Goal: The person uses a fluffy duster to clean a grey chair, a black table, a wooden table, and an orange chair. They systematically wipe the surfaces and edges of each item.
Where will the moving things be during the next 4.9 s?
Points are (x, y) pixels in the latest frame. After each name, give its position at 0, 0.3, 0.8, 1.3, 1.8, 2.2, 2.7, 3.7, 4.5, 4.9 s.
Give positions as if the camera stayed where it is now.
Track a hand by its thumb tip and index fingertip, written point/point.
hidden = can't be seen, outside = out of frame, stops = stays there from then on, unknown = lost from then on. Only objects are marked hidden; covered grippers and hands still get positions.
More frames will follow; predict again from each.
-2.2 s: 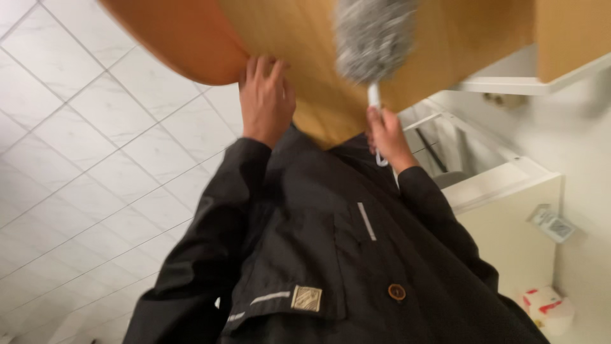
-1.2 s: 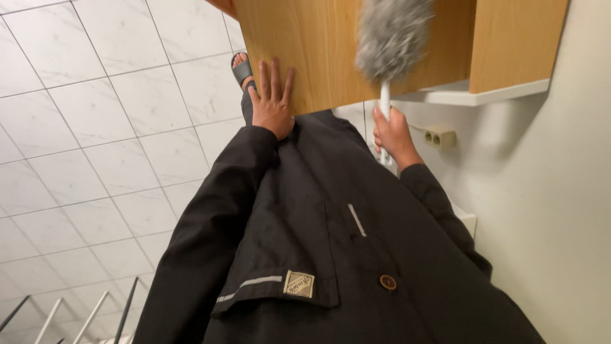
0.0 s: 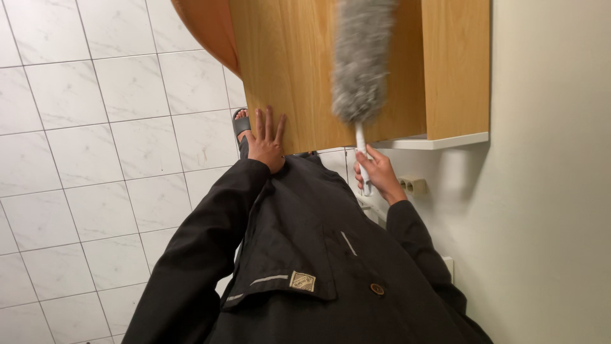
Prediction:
grey fluffy duster with white handle: (363, 62) (312, 66) (305, 71) (317, 52) (324, 35) (379, 43) (375, 27) (279, 45) (374, 91) (352, 98)
left hand: (278, 152)/(281, 115) (280, 152)/(282, 115) (278, 150)/(281, 113) (293, 140)/(282, 96) (284, 119)/(282, 67) (280, 112)/(283, 62) (276, 110)/(285, 60) (276, 136)/(284, 88) (275, 156)/(282, 104) (275, 148)/(281, 103)
right hand: (358, 154)/(354, 150) (361, 156)/(351, 153) (343, 165)/(351, 172) (332, 159)/(337, 167) (319, 147)/(324, 154) (326, 135)/(326, 152) (342, 116)/(331, 137) (343, 135)/(350, 153) (356, 159)/(355, 175) (369, 165)/(372, 174)

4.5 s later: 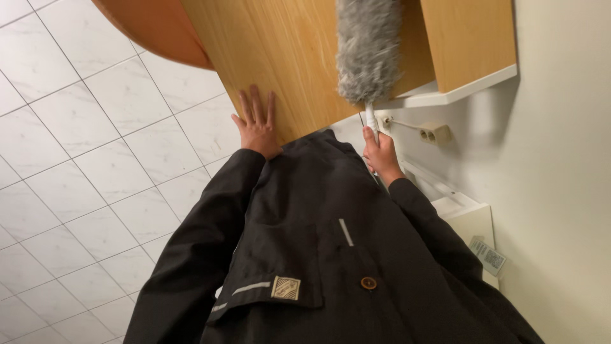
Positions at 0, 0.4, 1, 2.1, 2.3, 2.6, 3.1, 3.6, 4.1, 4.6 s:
grey fluffy duster with white handle: (368, 48) (345, 64) (323, 72) (375, 65) (368, 65) (371, 63) (339, 52) outside outside outside
left hand: (278, 148)/(270, 92) (275, 140)/(268, 92) (273, 136)/(271, 94) (282, 133)/(272, 90) (277, 134)/(272, 91) (274, 133)/(271, 92) (274, 133)/(271, 92) (275, 127)/(267, 91) (278, 129)/(266, 91) (278, 132)/(266, 93)
right hand: (363, 132)/(366, 148) (378, 136)/(384, 144) (366, 131)/(373, 138) (385, 127)/(391, 140) (375, 126)/(378, 140) (371, 128)/(374, 142) (353, 128)/(360, 140) (357, 107)/(362, 120) (336, 95)/(343, 116) (325, 94)/(335, 116)

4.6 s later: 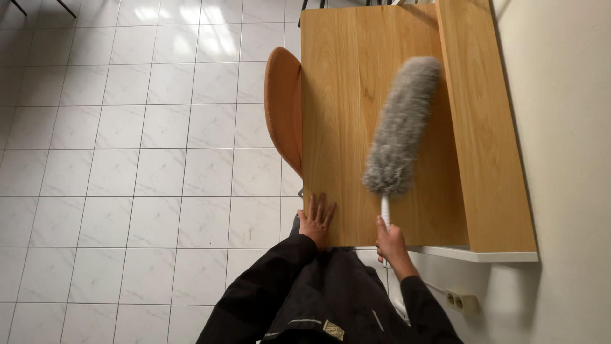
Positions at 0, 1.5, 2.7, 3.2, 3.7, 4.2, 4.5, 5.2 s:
grey fluffy duster with white handle: (400, 137) (379, 117) (364, 143) (339, 153) (329, 165) (315, 155) (393, 154) (353, 115)
orange chair: (285, 107) (285, 107) (282, 99) stops
left hand: (328, 234)/(333, 201) (310, 205)/(314, 180) (270, 107)/(272, 101) (269, 108)/(271, 101) (271, 103)/(273, 99) stops
right hand: (379, 217)/(382, 237) (363, 197)/(363, 216) (340, 226)/(337, 244) (333, 236)/(329, 256) (313, 251)/(309, 265) (311, 246)/(307, 260) (330, 211)/(321, 229) (331, 194)/(328, 211)

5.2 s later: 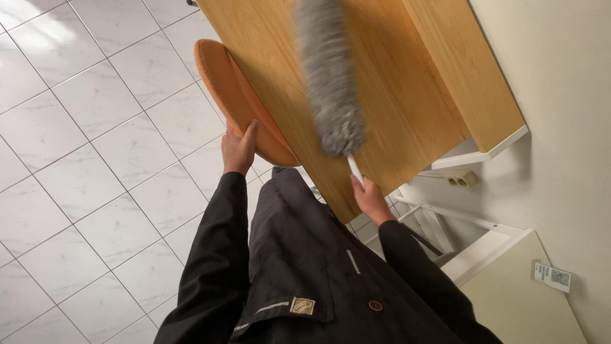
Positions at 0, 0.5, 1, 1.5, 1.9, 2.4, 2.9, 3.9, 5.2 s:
grey fluffy duster with white handle: (329, 84) (334, 83) (339, 87) (385, 76) (388, 81) (403, 110) (377, 147) (374, 140) (219, 98)
orange chair: (241, 103) (245, 102) (244, 101) (244, 101) (244, 101) (247, 100) (250, 104) (245, 107) (179, 138)
left hand: (254, 123)/(246, 119) (256, 123)/(246, 116) (255, 120)/(250, 118) (253, 120)/(247, 116) (252, 121)/(246, 116) (255, 123)/(250, 118) (257, 122)/(251, 116) (236, 103)/(238, 115) (144, 152)/(154, 158)
right hand: (354, 175)/(358, 191) (359, 169)/(362, 184) (366, 177)/(370, 191) (373, 161)/(375, 179) (379, 166)/(378, 187) (392, 197)/(388, 215) (378, 238)/(372, 251) (320, 222)/(309, 237) (200, 199)/(197, 223)

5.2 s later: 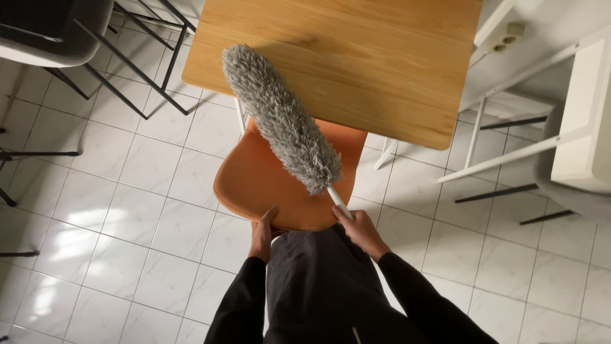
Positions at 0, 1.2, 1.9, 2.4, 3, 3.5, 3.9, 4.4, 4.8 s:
grey fluffy duster with white handle: (288, 128) (254, 262) (196, 260) (227, 240) (237, 220) (264, 223) (330, 191) (326, 218) (277, 202)
orange chair: (284, 180) (236, 255) (234, 270) (263, 247) (280, 228) (270, 242) (258, 235) (256, 234) (255, 249)
left hand: (273, 207)/(279, 208) (194, 342)/(204, 335) (172, 314)/(176, 320) (202, 287)/(208, 294) (217, 273)/(226, 279) (222, 279)/(200, 262) (230, 272)/(230, 262) (229, 270)/(231, 263) (232, 276)/(232, 272)
right hand: (335, 210)/(348, 230) (258, 341)/outside (230, 343)/outside (259, 323)/(273, 335) (293, 296)/(307, 310) (323, 289)/(335, 296) (361, 251)/(369, 271) (373, 272)/(384, 282) (333, 247)/(346, 258)

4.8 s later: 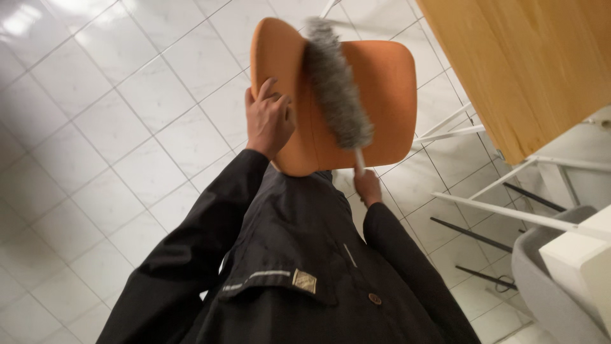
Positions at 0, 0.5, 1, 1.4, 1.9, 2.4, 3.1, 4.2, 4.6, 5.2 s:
grey fluffy duster with white handle: (339, 91) (367, 93) (314, 102) (305, 108) (312, 121) (306, 126) (286, 92) (329, 104) (407, 139) (365, 113)
orange chair: (323, 103) (320, 104) (335, 93) (333, 97) (305, 109) (310, 125) (319, 99) (338, 92) (338, 97) (343, 100)
left hand: (285, 110)/(287, 106) (284, 107)/(285, 107) (284, 103)/(286, 104) (273, 114)/(276, 114) (256, 98)/(261, 93) (254, 94)/(246, 73) (254, 108)/(253, 71) (266, 104)/(279, 89) (286, 109)/(291, 110) (287, 112)/(290, 114)
right hand: (354, 166)/(356, 183) (357, 179)/(354, 188) (330, 186)/(335, 205) (319, 198)/(326, 217) (304, 197)/(308, 221) (302, 192)/(303, 218) (295, 199)/(297, 223) (338, 174)/(338, 196) (387, 209)/(387, 230) (369, 200)/(368, 218)

